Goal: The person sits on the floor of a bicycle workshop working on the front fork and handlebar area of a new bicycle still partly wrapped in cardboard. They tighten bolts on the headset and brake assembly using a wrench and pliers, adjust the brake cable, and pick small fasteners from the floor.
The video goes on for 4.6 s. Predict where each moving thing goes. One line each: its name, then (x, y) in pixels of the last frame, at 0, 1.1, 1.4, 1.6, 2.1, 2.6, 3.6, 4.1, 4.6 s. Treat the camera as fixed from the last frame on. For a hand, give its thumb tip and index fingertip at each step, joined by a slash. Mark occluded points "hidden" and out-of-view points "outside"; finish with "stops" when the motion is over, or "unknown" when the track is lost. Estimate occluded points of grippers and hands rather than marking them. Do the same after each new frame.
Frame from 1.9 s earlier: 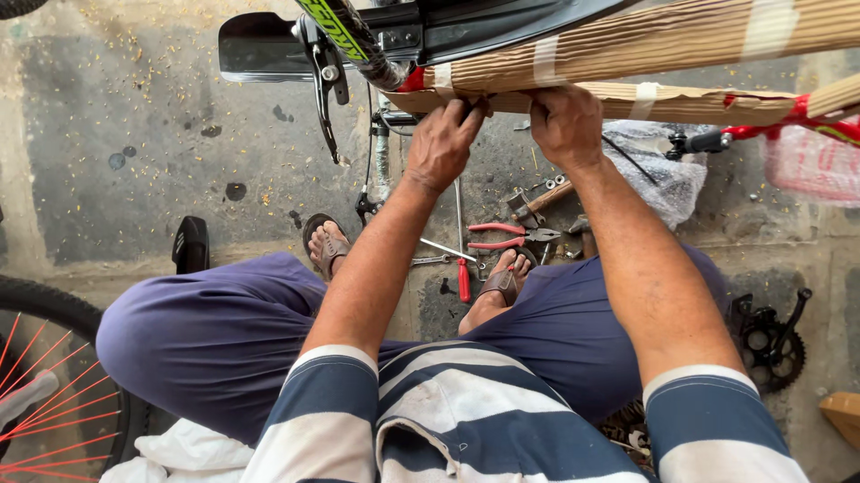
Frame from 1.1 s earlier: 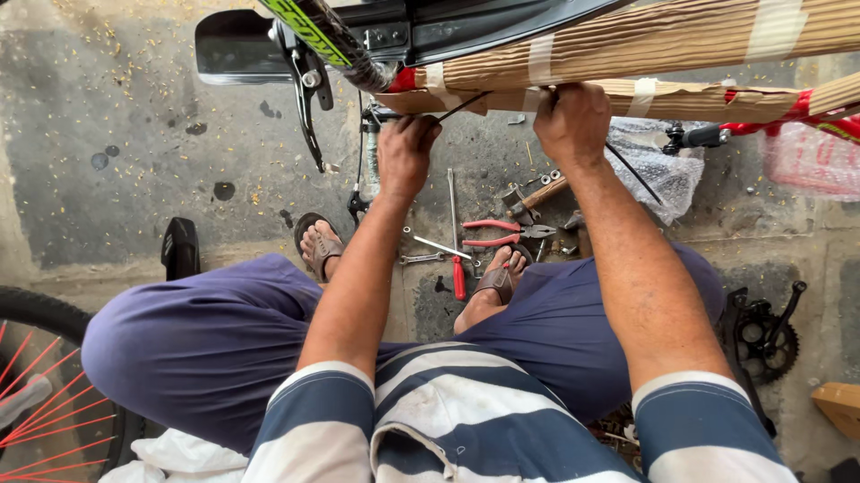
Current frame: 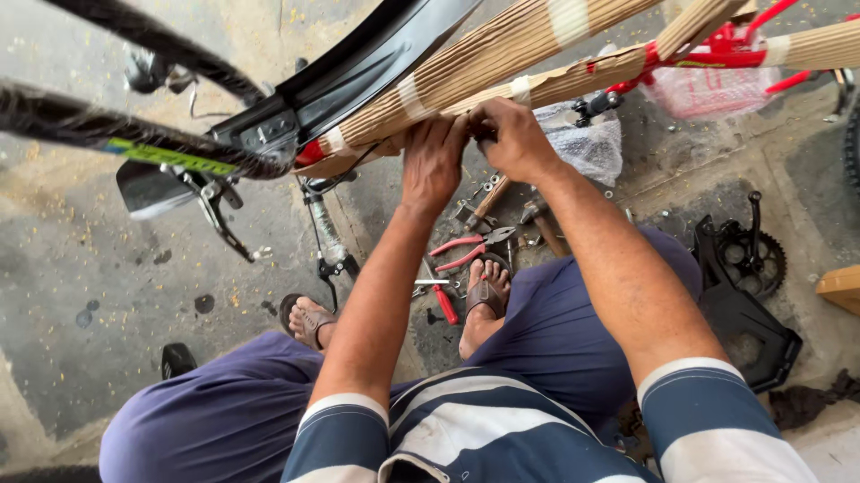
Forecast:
red bicycle frame wrapped in cardboard: (490, 67) (490, 67) (490, 67) (490, 67) (490, 67) (490, 67) (409, 88) (376, 97) (306, 125)
black brake cable: (470, 123) (600, 84) (591, 88) (585, 88) (598, 83) (588, 82) (392, 122) stops
left hand: (458, 141)/(462, 118) (572, 81)/(577, 76) (575, 83)/(574, 75) (577, 81)/(573, 76) (577, 83)/(574, 77) (576, 87)/(570, 68) unknown
right hand: (481, 142)/(473, 125) (621, 72)/(610, 77) (625, 76)/(603, 76) (624, 68)/(598, 71) (643, 66)/(634, 67) (628, 73)/(622, 69) unknown

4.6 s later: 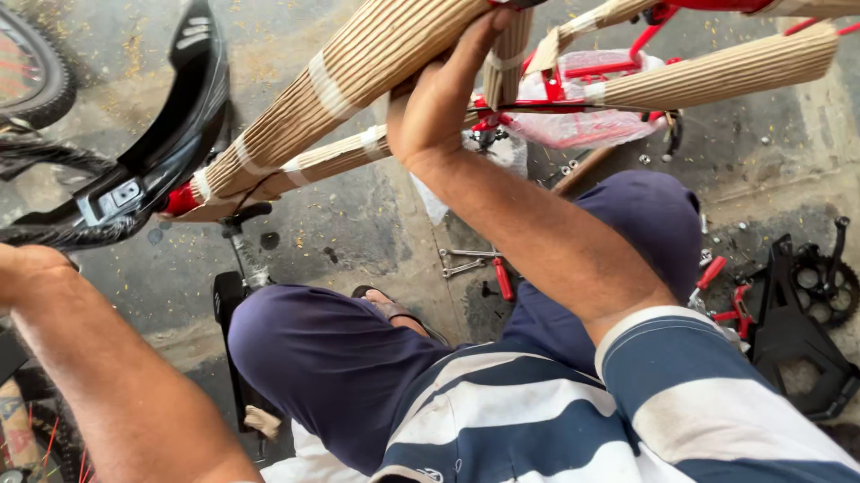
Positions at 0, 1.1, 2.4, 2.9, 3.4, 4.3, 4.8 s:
red bicycle frame wrapped in cardboard: (396, 87) (430, 86) (397, 49) (398, 55) (339, 98) (522, 90) (522, 90)
black brake cable: (517, 107) hidden (504, 90) hidden hidden (529, 108) (529, 108)
dirty olive-brown rag: hidden hidden hidden hidden hidden (696, 338) (672, 349)
left hand: (54, 211)/(3, 204) (531, 149)/(525, 117) (465, 49)/(469, 36) (489, 67)/(485, 70) (472, 87)/(459, 82) (456, 226)/(463, 217) (447, 221)/(452, 216)
right hand: (508, 45)/outside (675, 118)/(689, 99) (535, 176)/(537, 152) (543, 52)/(559, 21) (551, 214)/(544, 210) (742, 320)/(754, 315) (593, 353)/(589, 343)

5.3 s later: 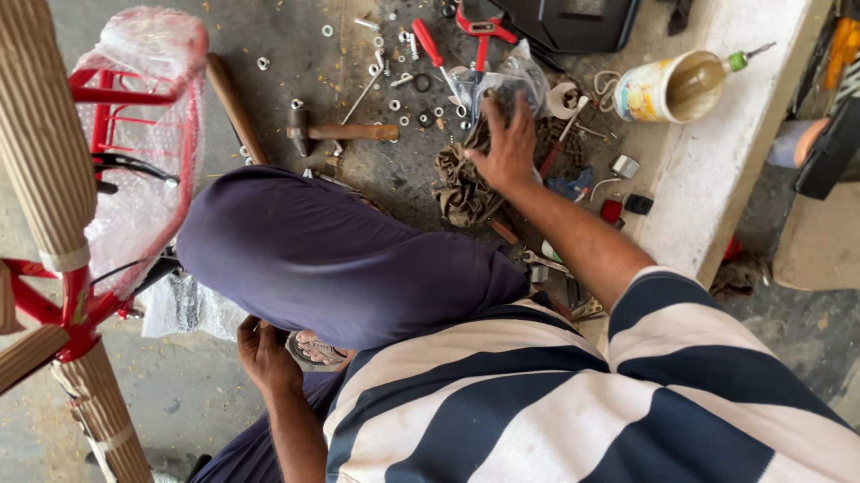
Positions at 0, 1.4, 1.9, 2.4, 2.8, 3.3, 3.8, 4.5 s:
dirty olive-brown rag: (465, 188) (465, 188) (465, 188) (465, 188) (465, 188) (443, 216) (466, 182) (493, 142)
clear plastic bag of dark parts: (511, 86) (508, 105) (489, 112) (466, 116) (475, 120) (480, 139) stops
small thin metal brake part: hidden (255, 349) (263, 353) (271, 356) (278, 359) (279, 359) (283, 365) (264, 359)
left hand: (263, 317)/(261, 312) (250, 347)/(249, 338) (265, 330)/(267, 322) (265, 324)/(260, 319) (255, 339)/(250, 336) (257, 338)/(253, 335) (257, 343)/(255, 340) (240, 329)/(236, 324)
right hand: (468, 153)/(484, 105) (485, 166)/(508, 146) (474, 101)/(517, 66) (435, 143)/(443, 97) (485, 109)/(491, 73) (471, 225)/(459, 209) unknown

